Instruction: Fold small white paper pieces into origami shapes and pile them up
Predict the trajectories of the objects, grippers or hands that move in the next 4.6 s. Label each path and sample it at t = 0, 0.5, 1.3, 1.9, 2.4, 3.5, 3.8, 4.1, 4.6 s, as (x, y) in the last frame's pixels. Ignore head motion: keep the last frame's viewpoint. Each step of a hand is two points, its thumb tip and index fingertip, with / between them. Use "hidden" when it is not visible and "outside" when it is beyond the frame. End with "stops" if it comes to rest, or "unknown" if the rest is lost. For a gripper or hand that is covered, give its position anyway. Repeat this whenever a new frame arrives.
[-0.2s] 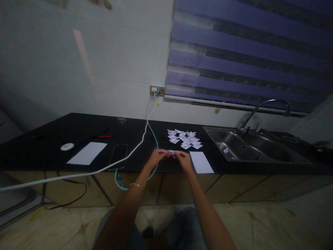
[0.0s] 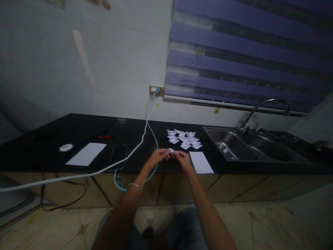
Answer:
left hand: (169, 153)/(171, 152) (168, 153)/(169, 157) (168, 152)/(168, 152) (167, 151)/(167, 148) (170, 155)/(169, 156) (162, 145)/(168, 157) (172, 156)/(169, 160) (169, 154)/(166, 160) (168, 149)/(168, 153)

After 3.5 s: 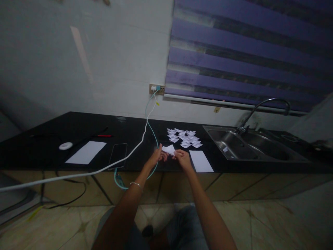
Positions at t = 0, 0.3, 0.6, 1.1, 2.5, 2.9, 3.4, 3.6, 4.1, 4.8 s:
white folded origami paper: (169, 150) (168, 150) (166, 151) (166, 149) (167, 157) (167, 160) (167, 160) (167, 159) (167, 158) (168, 162)
left hand: (162, 144)/(168, 156) (172, 155)/(169, 159) (169, 153)/(166, 159) (168, 148)/(168, 152) (170, 154)/(169, 157) (171, 157)/(170, 158) (171, 156)/(170, 158) (170, 154)/(169, 157) stops

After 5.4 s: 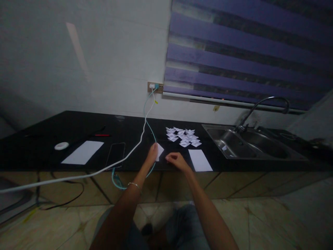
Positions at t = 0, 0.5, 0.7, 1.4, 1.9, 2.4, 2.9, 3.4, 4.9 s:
white folded origami paper: (159, 151) (162, 152) (163, 151) (166, 148) (167, 147) stops
left hand: (158, 143)/(159, 149) (160, 143)/(162, 148) (161, 143)/(163, 148) (165, 147)/(164, 154) (165, 147)/(164, 153) (165, 147)/(164, 153) (170, 154)/(169, 159) (169, 153)/(169, 158) (170, 154)/(171, 157)
right hand: (167, 158)/(166, 160) (162, 164)/(162, 163) (163, 162)/(164, 163) (167, 158)/(166, 158) (167, 155)/(166, 158) (168, 156)/(167, 158) (170, 155)/(169, 156) (169, 154)/(170, 157) (170, 153)/(170, 154)

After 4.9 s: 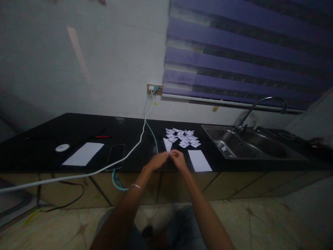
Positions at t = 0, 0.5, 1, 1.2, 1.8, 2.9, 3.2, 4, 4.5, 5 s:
white folded origami paper: (168, 145) (167, 146) (167, 147) (167, 147) (164, 150) (168, 152) (167, 153) (167, 157) stops
left hand: (170, 155)/(171, 157) (168, 151)/(167, 154) (166, 149)/(166, 154) (166, 149)/(166, 155) (166, 153)/(167, 149) (170, 153)/(170, 151) (170, 157)/(168, 150) (169, 153)/(169, 155) stops
right hand: (170, 154)/(169, 154) (169, 154)/(168, 156) (169, 155)/(170, 160) (169, 155)/(171, 160) (165, 158)/(166, 161) (173, 153)/(170, 150) (173, 152)/(171, 149) (170, 154)/(170, 153) stops

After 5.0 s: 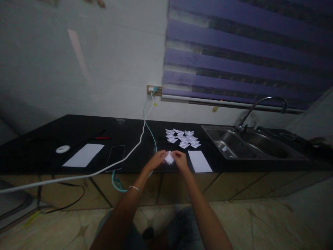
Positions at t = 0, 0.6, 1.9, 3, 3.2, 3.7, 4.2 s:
white folded origami paper: (169, 158) (168, 155) (167, 151) (167, 153) stops
left hand: (168, 153)/(168, 157) (167, 152)/(168, 157) (165, 153)/(166, 150) (165, 151)/(167, 150) (167, 153)/(168, 154) (167, 153)/(168, 152) (167, 154)/(165, 153)

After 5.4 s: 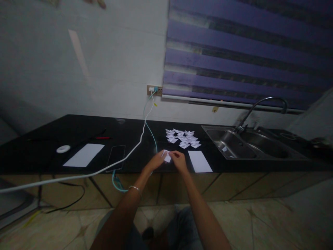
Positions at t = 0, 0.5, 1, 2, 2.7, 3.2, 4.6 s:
left hand: (168, 152)/(168, 156) (167, 152)/(168, 157) (169, 155)/(168, 158) (168, 153)/(167, 160) (166, 152)/(167, 155) (166, 152)/(165, 149) (166, 154)/(167, 154)

